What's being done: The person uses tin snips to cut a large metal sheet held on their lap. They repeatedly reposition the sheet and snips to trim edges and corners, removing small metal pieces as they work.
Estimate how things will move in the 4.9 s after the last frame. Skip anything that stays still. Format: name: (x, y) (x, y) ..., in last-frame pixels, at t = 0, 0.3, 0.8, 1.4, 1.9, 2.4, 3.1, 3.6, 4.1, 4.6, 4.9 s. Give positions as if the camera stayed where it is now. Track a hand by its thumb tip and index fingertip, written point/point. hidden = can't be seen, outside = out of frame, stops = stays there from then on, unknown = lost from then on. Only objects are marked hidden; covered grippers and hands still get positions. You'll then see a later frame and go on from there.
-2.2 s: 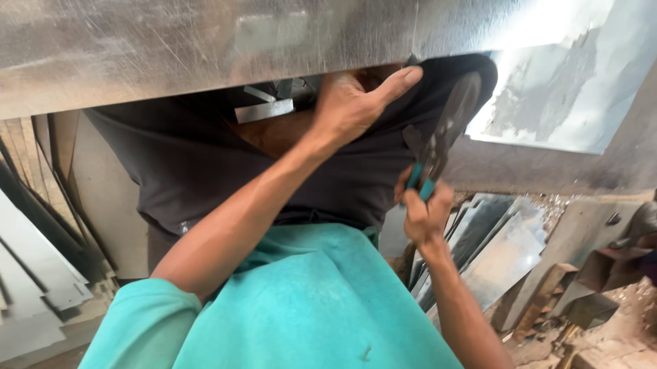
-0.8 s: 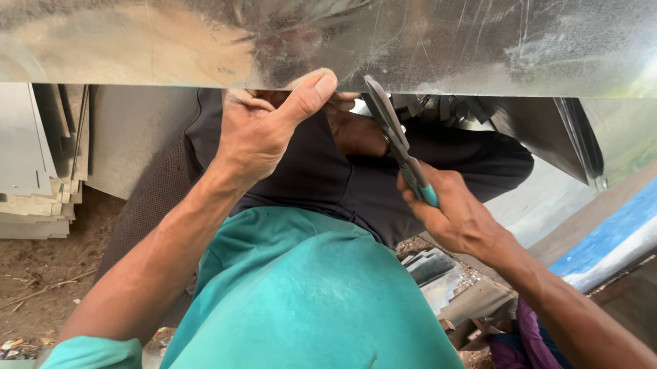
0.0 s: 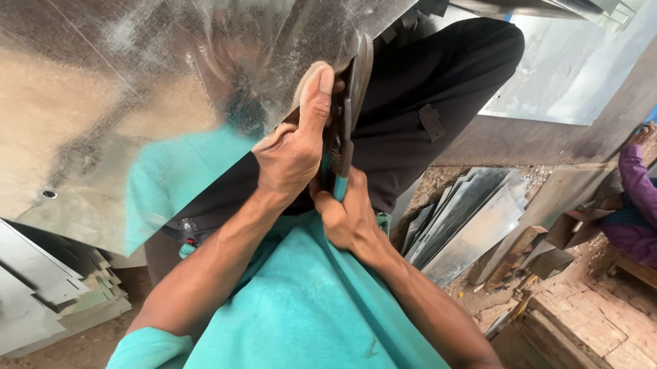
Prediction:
tin snips with teal handles: (347, 123) (387, 81) (374, 184) (374, 184) (374, 184) (374, 184) (374, 184) (374, 184) (374, 184) (455, 196) (428, 161)
large shiny scratched metal sheet: (164, 97) (118, 94) (117, 91) (116, 73) (259, 65) (343, 39) outside (359, 23) (341, 47) (432, 22) (456, 22)
small dark notched metal template: (431, 121) (431, 121) (431, 121) (431, 121) (450, 118) (475, 60) (475, 49) (475, 41) (408, 140) stops
left hand: (321, 99)/(322, 70) (312, 51)/(317, 34) (351, 56)/(348, 22) outside (214, 125)/(208, 149) (367, 93)/(360, 114) (379, 104)/(366, 70) (382, 95)/(374, 88) (313, 74)/(319, 74) (457, 90)/(446, 79) (444, 97)/(438, 86)
right hand: (331, 192)/(328, 182) (414, 151)/(422, 137) (369, 130)/(375, 117) (343, 20)/(315, 2) (431, 111)/(454, 97) (478, 74)/(486, 64) (390, 184)/(381, 167) (496, 67)/(507, 48) (384, 225)/(402, 187) (408, 228)/(396, 207) (401, 233)/(381, 205)

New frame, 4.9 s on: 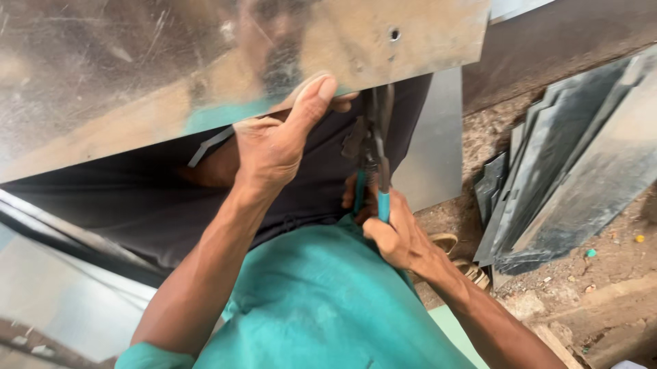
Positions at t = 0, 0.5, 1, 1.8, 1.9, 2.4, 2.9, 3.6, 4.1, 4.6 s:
tin snips with teal handles: (375, 149) (371, 137) (349, 196) (212, 224) (218, 218) (178, 231) (173, 203) (340, 173) (207, 174) (144, 180)
large shiny scratched metal sheet: (205, 64) (201, 59) (63, 166) (34, 192) (31, 192) (20, 187) outside outside outside outside
shiny rectangular metal strip: hidden hidden hidden hidden hidden (203, 159) (203, 178) (222, 167) (236, 159) (236, 159)
left hand: (329, 88)/(333, 70) (325, 97)/(323, 83) (83, 197)/(77, 198) (152, 221)/(162, 215) (152, 221)/(163, 217) (173, 222)/(181, 223) (168, 237)/(170, 237) (125, 191)/(102, 186) (42, 257)/(68, 247) (51, 265)/(42, 241)
right hand: (380, 231)/(361, 202) (368, 208)/(358, 195) (397, 211)/(390, 205) (305, 225)/(299, 201) (310, 215)/(308, 202) (287, 222)/(280, 210) (281, 200)/(282, 194) (401, 182)/(389, 179) (318, 182)/(295, 162) (241, 168)/(224, 157)

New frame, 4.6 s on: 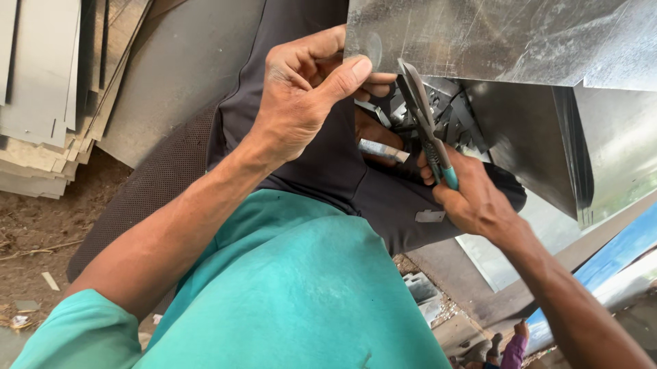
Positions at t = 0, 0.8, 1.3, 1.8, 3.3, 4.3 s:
tin snips with teal handles: (426, 128) (433, 236) (419, 241) (422, 236) (395, 189) hidden
large shiny scratched metal sheet: (493, 39) (463, 129) (487, 176) (473, 167) (454, 131) (517, 68)
narrow curled metal offcut: hidden hidden hidden hidden (447, 170) (414, 167)
left hand: (363, 68)/(379, 53) (446, 194)/(440, 190) (452, 217)/(450, 207) (457, 220)/(453, 212) (414, 159)/(404, 159) (409, 156)/(443, 95)
right hand: (440, 190)/(424, 166) (389, 274)/(382, 244) (381, 267)/(390, 232) (383, 255)/(384, 237) (395, 240)/(387, 225) (434, 178)/(418, 155)

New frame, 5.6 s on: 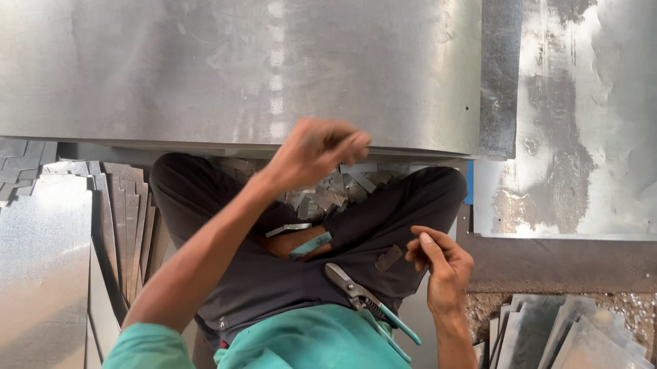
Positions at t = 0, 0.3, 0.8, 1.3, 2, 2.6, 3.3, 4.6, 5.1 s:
tin snips with teal handles: (364, 298) (364, 298) (364, 298) (364, 298) (364, 298) (364, 298) (388, 321) (364, 224) (362, 223)
large dull grey metal sheet: (246, 70) (246, 70) (279, 105) (302, 111) (329, 168) (333, 179) (319, 182) (265, 239) (261, 235)
small dark notched metal template: (388, 258) (388, 258) (392, 264) hidden hidden (450, 216) (387, 241) stops
left hand: (360, 141)/(360, 147) (308, 195)/(316, 190) (376, 137)/(407, 104) (355, 202)/(400, 174) (362, 199)/(409, 178) (362, 198)/(406, 181) (407, 286)/(410, 269) (319, 280)/(325, 275) (269, 263)/(270, 256)
right hand: (426, 236)/(416, 228) (412, 221)/(403, 213) (401, 270)/(402, 245) (411, 266)/(416, 259) (405, 219)/(409, 216) (448, 218)/(452, 212) (402, 333)/(404, 300) (426, 250)/(402, 239) (418, 244)/(402, 246)

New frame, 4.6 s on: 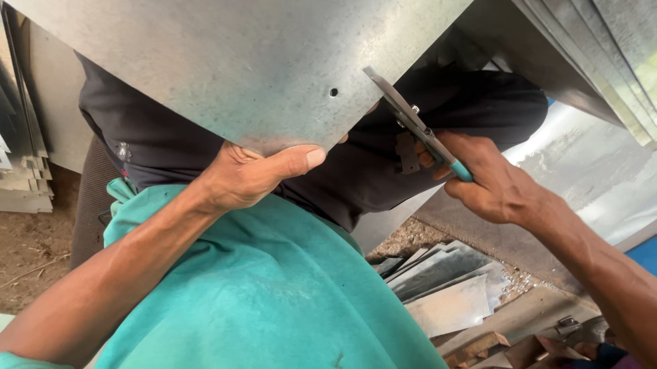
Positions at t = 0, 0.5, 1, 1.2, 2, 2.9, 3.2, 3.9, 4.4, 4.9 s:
tin snips with teal handles: (416, 123) (409, 116) (358, 159) (354, 163) (352, 163) (414, 129) (422, 119) (375, 175) (379, 172) (421, 156)
large dull grey metal sheet: (257, 56) (256, 53) (358, 19) (362, 28) (363, 5) outside outside outside outside outside
grey rectangular metal strip: hidden hidden hidden hidden hidden (461, 88) (441, 85) hidden hidden (413, 89)
left hand: (309, 159)/(317, 153) (249, 108)/(255, 94) (376, 85)/(381, 90) (370, 94)/(376, 99) (365, 105)/(366, 106) (367, 121)/(368, 124) (357, 133)/(352, 127) (422, 97)/(448, 26) outside (465, 57)/(469, 48)
right hand: (456, 192)/(430, 158) (446, 175)/(423, 164) (317, 226)/(310, 176) (311, 220)/(307, 179) (300, 212)/(305, 186) (345, 172)/(340, 157) (374, 180)/(377, 171) (346, 205)/(360, 191) (353, 217)/(358, 219) (355, 188)/(357, 148)

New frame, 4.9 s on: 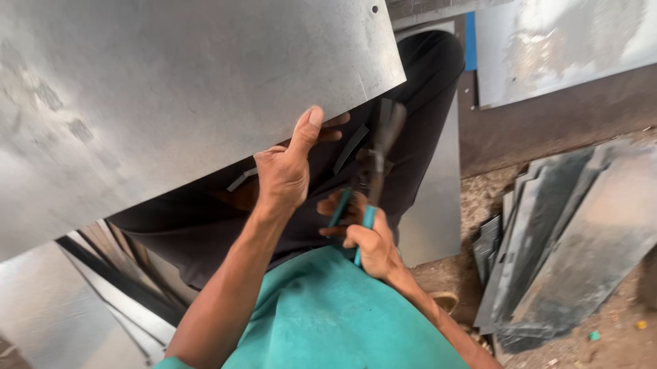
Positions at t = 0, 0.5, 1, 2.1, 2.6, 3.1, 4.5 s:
tin snips with teal handles: (372, 174) (343, 178) (351, 177) (353, 153) (350, 156) (382, 193) (363, 208)
large dull grey metal sheet: (185, 92) (205, 109) (211, 114) (235, 173) (234, 176) (195, 194) (150, 148)
short metal offcut: hidden hidden hidden (295, 182) (301, 182) hidden (310, 198)
left hand: (315, 115)/(319, 101) (312, 129)/(317, 131) (312, 138)/(314, 131) (285, 205)/(256, 192) (289, 204)/(275, 194) (260, 216)/(254, 208) outside
right hand: (353, 232)/(335, 202) (326, 231)/(317, 218) (342, 243)/(330, 232) (408, 153)/(380, 153) (390, 149)/(377, 152) (406, 239)/(389, 226) (383, 257)/(377, 243)

